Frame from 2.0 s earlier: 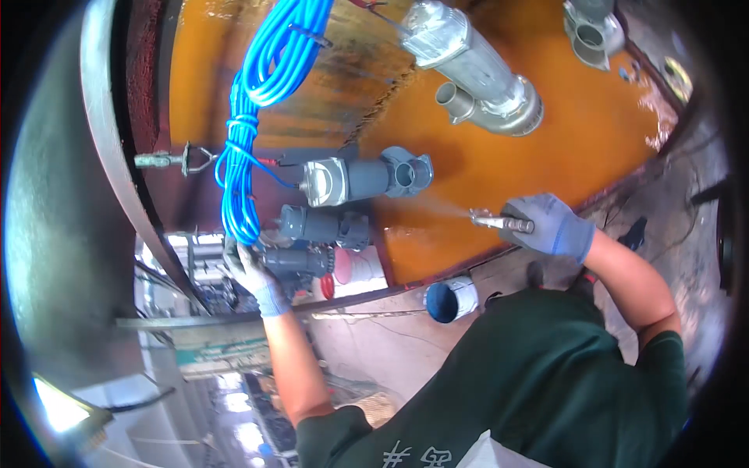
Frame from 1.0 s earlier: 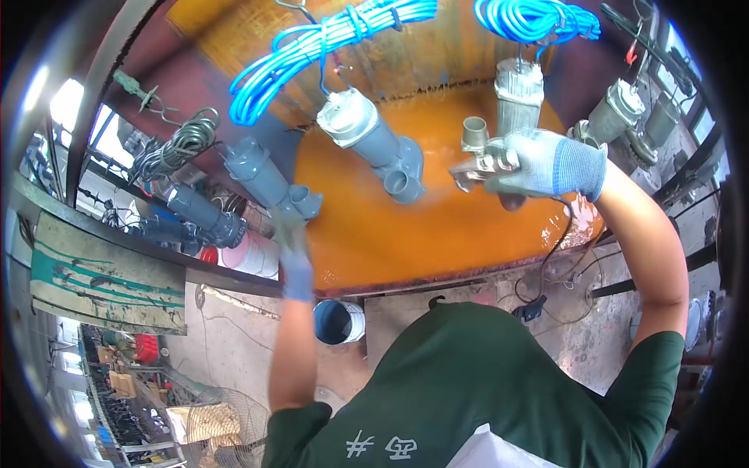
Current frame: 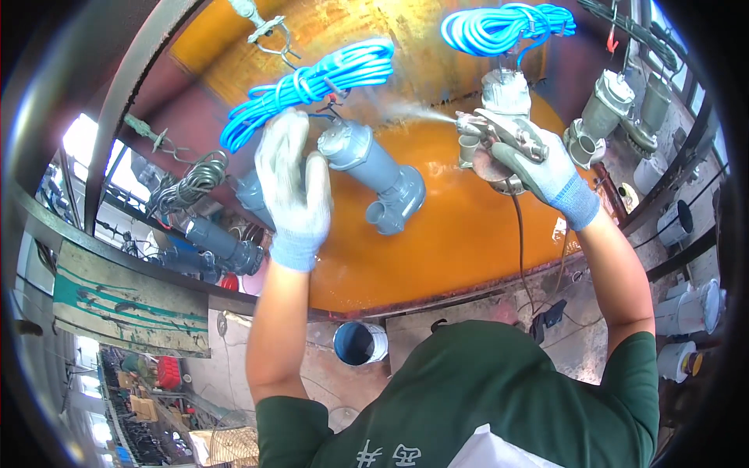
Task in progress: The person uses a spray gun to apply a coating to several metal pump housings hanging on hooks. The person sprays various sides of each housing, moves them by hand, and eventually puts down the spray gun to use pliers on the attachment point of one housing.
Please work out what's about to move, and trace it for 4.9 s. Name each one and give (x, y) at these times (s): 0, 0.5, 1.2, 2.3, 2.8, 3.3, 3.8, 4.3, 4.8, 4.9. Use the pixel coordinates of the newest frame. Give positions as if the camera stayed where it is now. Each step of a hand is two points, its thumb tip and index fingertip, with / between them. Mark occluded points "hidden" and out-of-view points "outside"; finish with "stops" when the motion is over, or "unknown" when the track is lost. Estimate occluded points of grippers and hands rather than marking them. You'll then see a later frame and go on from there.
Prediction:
metal spray gun: (501, 138) (490, 148) (505, 129) (521, 151) (478, 126) (454, 145) (464, 166) (434, 185) (401, 161) (408, 193)
gray pump with coiled blue cable: (374, 171) (385, 161) (381, 162) (366, 170) (366, 170) (366, 170) (359, 170) (343, 173) (327, 189) (323, 190)
left hand: (317, 162)/(303, 127) (336, 93)/(332, 67) (230, 151)/(219, 137) (391, 385)/(392, 386) (400, 367)/(396, 368) (345, 328)/(333, 323) (192, 159)/(206, 147) (208, 167)/(216, 154) (232, 176)/(238, 154) (230, 172)/(245, 150)
right hand: (493, 159)/(484, 145) (493, 156)/(485, 148) (501, 149)/(489, 132) (528, 184)/(526, 170) (478, 149)/(478, 145) (460, 170)/(467, 168) (471, 172)/(474, 172) (437, 204)/(449, 190) (410, 191)/(424, 169) (416, 206)/(427, 185)

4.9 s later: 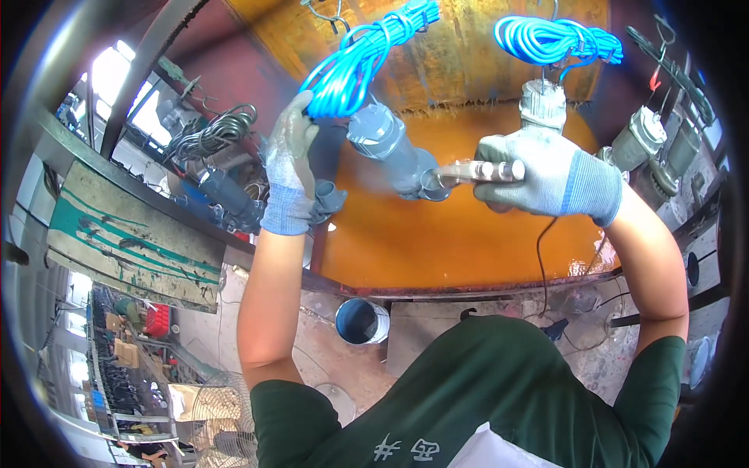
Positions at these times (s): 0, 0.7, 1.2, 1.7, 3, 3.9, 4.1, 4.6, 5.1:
metal spray gun: (480, 172) (514, 170) (495, 179) (532, 202) (496, 167) (398, 139) (413, 143) (403, 127) (475, 243)
gray pump with coiled blue cable: (392, 150) (382, 166) (382, 166) (382, 166) (381, 159) (373, 155) (365, 159) stops
left hand: (288, 112)/(305, 96) (345, 262)/(353, 256) (378, 357)/(380, 360) (365, 280)/(356, 269) (240, 114)/(250, 106) (260, 120)/(259, 103) (255, 121)/(267, 98) (334, 253)/(341, 250) (371, 375)/(374, 377)
right hand: (486, 186)/(499, 168) (516, 203)/(526, 178) (510, 199)/(508, 167) (537, 224)/(530, 204) (494, 181)/(487, 153) (404, 164)/(415, 147) (415, 168)/(420, 148) (400, 159)/(411, 140) (476, 259)/(479, 251)

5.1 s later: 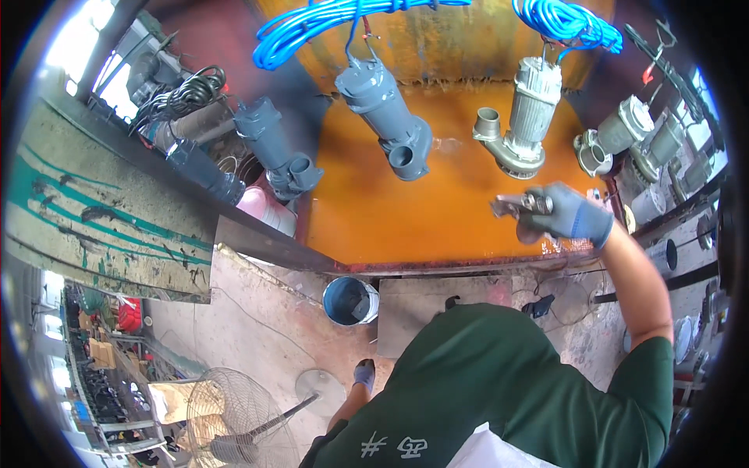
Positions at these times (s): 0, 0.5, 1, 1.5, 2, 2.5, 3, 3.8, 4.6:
metal spray gun: (522, 207) (536, 325) hidden hidden hidden hidden hidden hidden (606, 328)
left hand: (370, 357)/(373, 358) (384, 362)/(371, 350) (365, 364)/(365, 363) (280, 334)/(251, 328) (175, 296)/(146, 296) (150, 276)/(120, 275) (157, 273)/(125, 274) (158, 274)/(130, 276) (407, 240)/(406, 228)
right hand: (526, 223)/(524, 216) (524, 334)/(527, 323) (537, 368)/(540, 364) (534, 339)/(540, 335) (525, 292)/(532, 287) (501, 277)/(509, 271) (493, 273)/(500, 267) (496, 274)/(503, 269) (596, 322)/(596, 325)

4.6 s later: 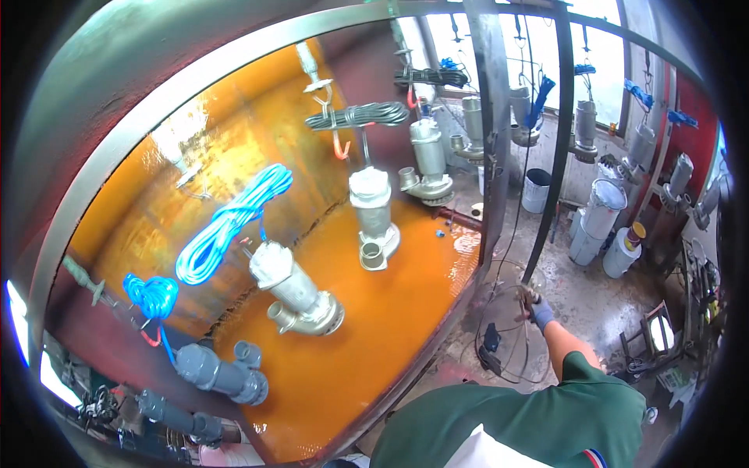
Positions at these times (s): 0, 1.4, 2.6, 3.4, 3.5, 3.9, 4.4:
metal spray gun: (525, 303) (497, 155) (497, 149) (497, 149) (497, 149) (498, 147) (489, 190)
left hand: (333, 406)/(327, 399) (392, 424)/(385, 423) (390, 406)/(388, 404) (468, 287)/(462, 285) (483, 265)/(476, 263) (499, 243)/(494, 239) (499, 221)/(489, 217)
right hand: (525, 302)/(528, 302) (506, 161)/(500, 170) (529, 335)/(529, 348) (503, 169)/(501, 162) (497, 175)/(496, 167) (506, 174)/(503, 165) (500, 215)/(492, 215)

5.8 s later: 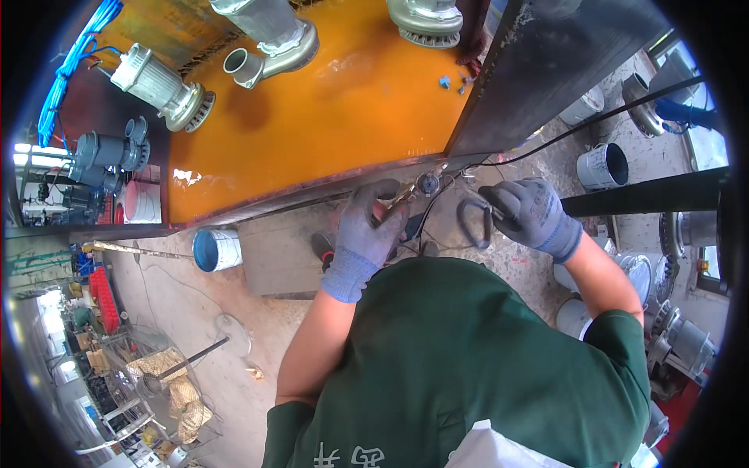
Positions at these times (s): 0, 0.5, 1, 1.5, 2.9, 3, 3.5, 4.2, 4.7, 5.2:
metal spray gun: (410, 193) (418, 191) (426, 189) (426, 191) (436, 187) (435, 189) (426, 184) stops
black loop-handled scissors: (480, 218) (454, 221) (460, 222) (459, 220) (460, 220) (459, 221) (450, 214) (501, 183) (483, 180) (471, 175)
left hand: (400, 209)/(394, 192) (404, 210)/(397, 193) (410, 209)/(403, 190) (408, 210)/(402, 195) (411, 208)/(407, 183) (411, 208)/(407, 184) (405, 206)/(400, 183) stops
right hand: (498, 220)/(488, 193) (494, 208)/(479, 190) (504, 205)/(481, 189) (501, 206)/(480, 189) (504, 212)/(484, 190) (505, 214)/(484, 191) (491, 216)/(478, 188) (484, 202)/(475, 179) (473, 201)/(478, 186) (469, 198)/(475, 184)

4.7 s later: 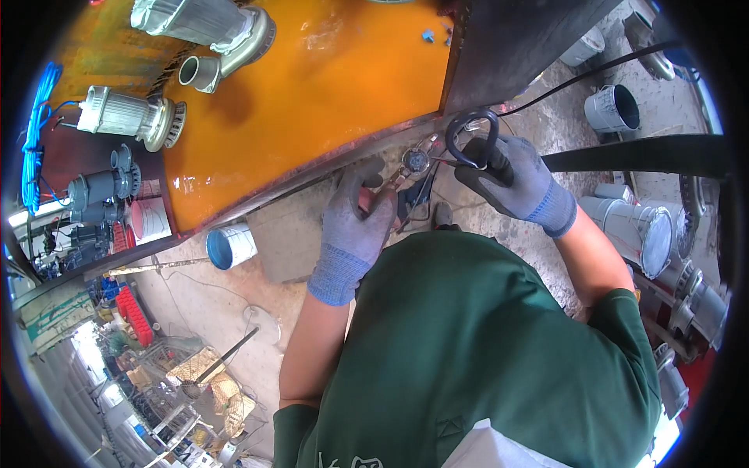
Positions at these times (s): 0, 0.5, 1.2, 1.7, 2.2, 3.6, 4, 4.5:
metal spray gun: (404, 171) (403, 171) (407, 165) (394, 175) (388, 172) (403, 181) (402, 180) (399, 176)
black loop-handled scissors: (473, 150) (457, 146) (484, 141) (509, 62) outside (440, 212) (438, 209) (426, 201)
left hand: (388, 194)/(379, 168) (386, 193)/(375, 165) (387, 186)/(379, 159) (381, 196)/(371, 174) (374, 191)/(365, 165) (404, 211)/(388, 179) (396, 207)/(384, 184) (379, 201)/(380, 182)
right hand: (464, 177)/(468, 157) (459, 174)/(464, 156) (466, 170)/(464, 151) (521, 67)/(520, 22) outside (449, 197)/(444, 183) (447, 192)/(438, 167) (444, 188)/(434, 164)

